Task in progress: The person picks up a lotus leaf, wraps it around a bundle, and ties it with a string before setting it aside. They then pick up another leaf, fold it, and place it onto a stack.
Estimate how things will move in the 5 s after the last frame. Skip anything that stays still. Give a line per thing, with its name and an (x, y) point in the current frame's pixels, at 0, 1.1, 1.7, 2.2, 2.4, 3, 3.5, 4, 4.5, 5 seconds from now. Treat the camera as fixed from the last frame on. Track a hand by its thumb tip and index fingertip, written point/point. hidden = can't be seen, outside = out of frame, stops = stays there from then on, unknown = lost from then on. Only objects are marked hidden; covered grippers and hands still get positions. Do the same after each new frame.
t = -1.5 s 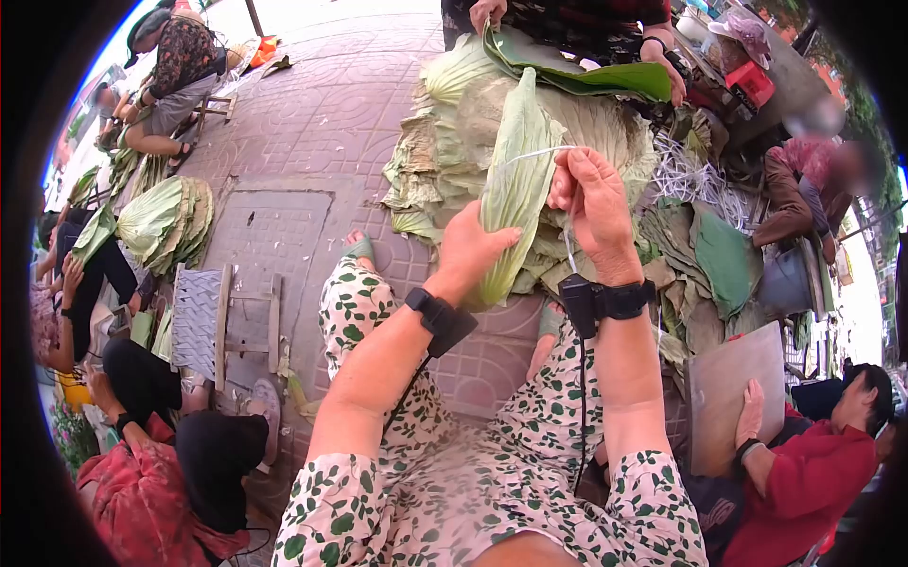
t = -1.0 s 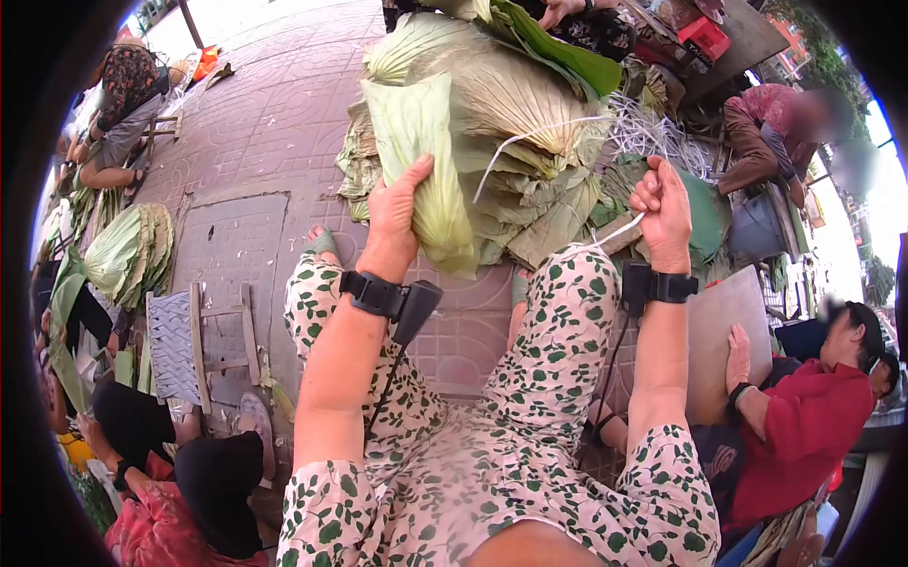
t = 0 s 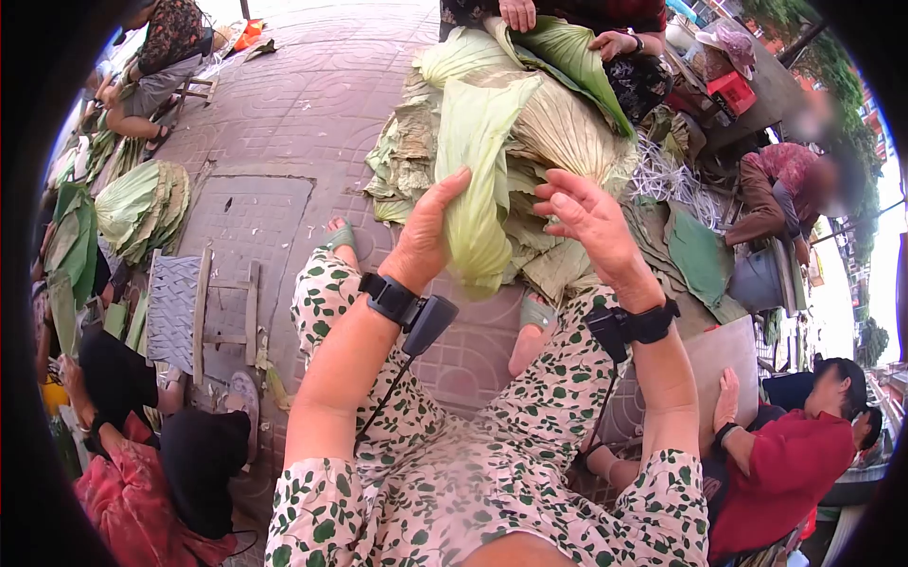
large green lotus leaf: (475, 173) (480, 176) (471, 174) (473, 168) (488, 168) (502, 171) (456, 145) (470, 138) (480, 148) (496, 135)
left hand: (461, 170)/(485, 170) (471, 182)/(468, 171) (441, 162)/(465, 152) (439, 162)/(462, 148) (466, 159)/(478, 148) (482, 176)/(461, 160) (523, 220)/(502, 190) (461, 184)/(459, 176) (435, 154)/(450, 144) (458, 164)/(476, 156)
right hand: (562, 195)/(551, 178) (525, 197)/(547, 161) (512, 189)/(509, 149) (517, 194)/(507, 151) (513, 187)/(506, 170) (532, 180)/(529, 161) (504, 210)/(498, 181) (533, 176)/(532, 157) (522, 181)/(512, 163) (533, 181)/(524, 172)

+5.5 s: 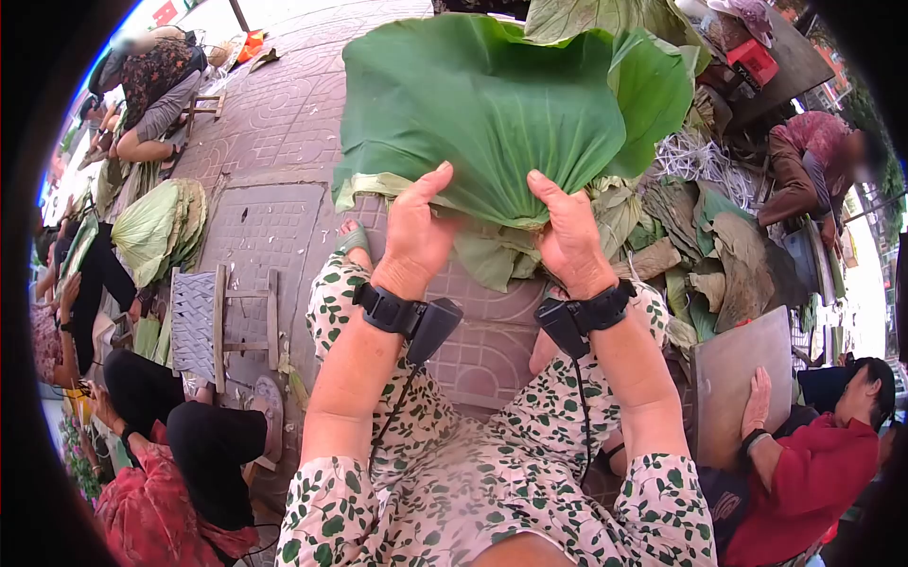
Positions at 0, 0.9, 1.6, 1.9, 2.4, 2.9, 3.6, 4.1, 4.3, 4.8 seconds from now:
large green lotus leaf: (508, 120) (490, 146) (803, 176) (595, 56) (517, 71) (519, 71) (533, 85) stops
left hand: (440, 163)/(454, 148) (440, 168)/(457, 158) (459, 199)/(474, 187) (457, 210)/(468, 202) (479, 225)/(487, 219) (481, 227)/(486, 221) (498, 236)/(501, 230) (490, 253)/(493, 237) (492, 250)/(492, 238) (499, 257)/(500, 240)
right hand: (534, 174)/(534, 152) (534, 175)/(529, 155) (774, 156)/(782, 154) (585, 123)/(581, 98) (568, 143)/(556, 111) (588, 158)/(579, 120) (439, 227)/(426, 174) (453, 228)/(441, 218) (457, 227)/(441, 219) (467, 232)/(450, 220)

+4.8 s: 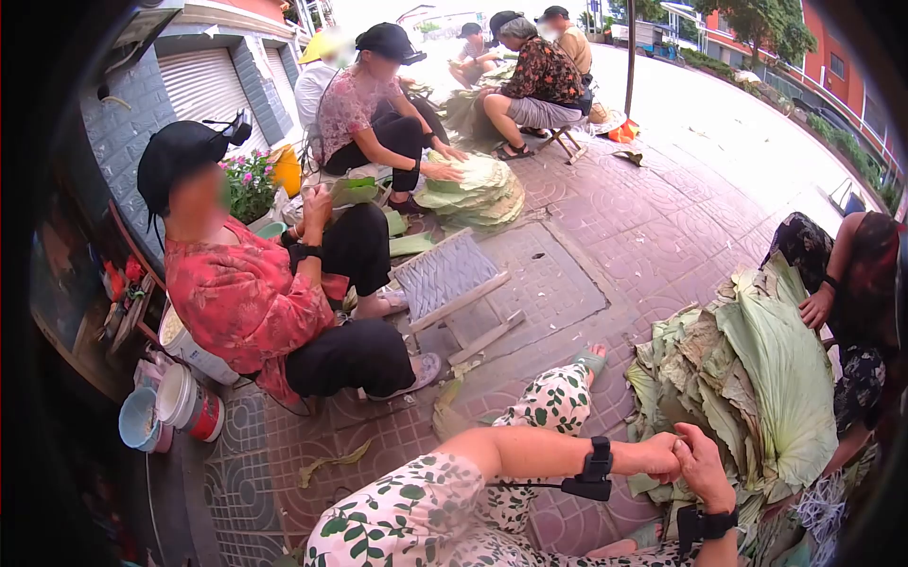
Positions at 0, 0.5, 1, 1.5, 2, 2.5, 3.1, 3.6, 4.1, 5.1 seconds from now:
left hand: (675, 475)/(685, 466) (677, 476)/(683, 469) (682, 466)/(683, 466) (683, 470)/(685, 470) (699, 443)/(700, 442) (693, 368)/(697, 400) (697, 366)/(729, 400) (704, 374)/(736, 415) (711, 380)/(738, 425) unknown
right hand: (680, 445)/(678, 428) (683, 444)/(685, 428) (684, 440)/(683, 426) (686, 439)/(685, 426) (702, 427)/(690, 416) (710, 415)/(697, 394) (737, 407)/(720, 399) (730, 414)/(721, 404) (737, 413)/(723, 408) (757, 408)/(730, 401)

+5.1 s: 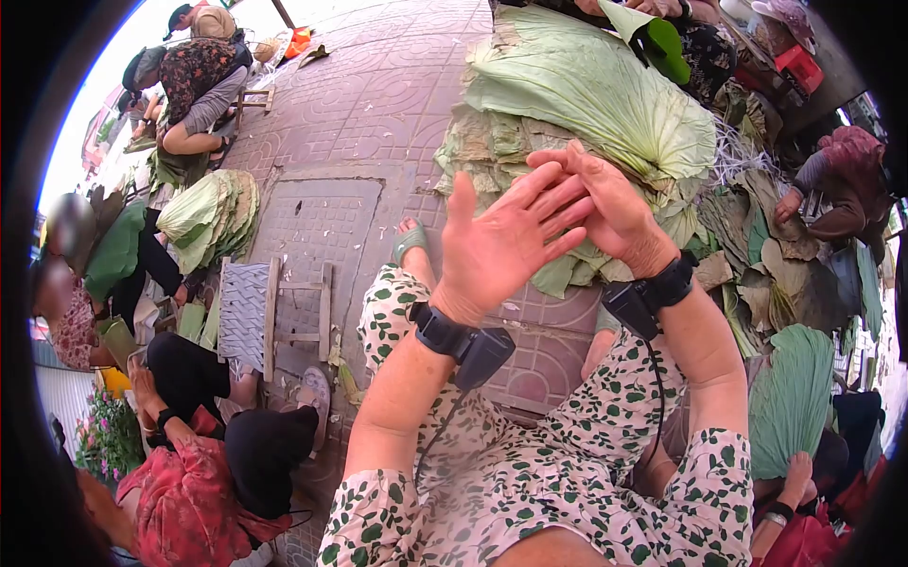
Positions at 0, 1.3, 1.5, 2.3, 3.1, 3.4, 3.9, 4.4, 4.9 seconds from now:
right hand: (573, 147)/(534, 165) (549, 172)/(536, 179) (544, 185)/(537, 185) (546, 172)/(531, 176) (546, 184)/(537, 174) (546, 183)/(537, 175) (534, 188)/(525, 176) (534, 197)/(524, 180) (536, 186)/(524, 176)

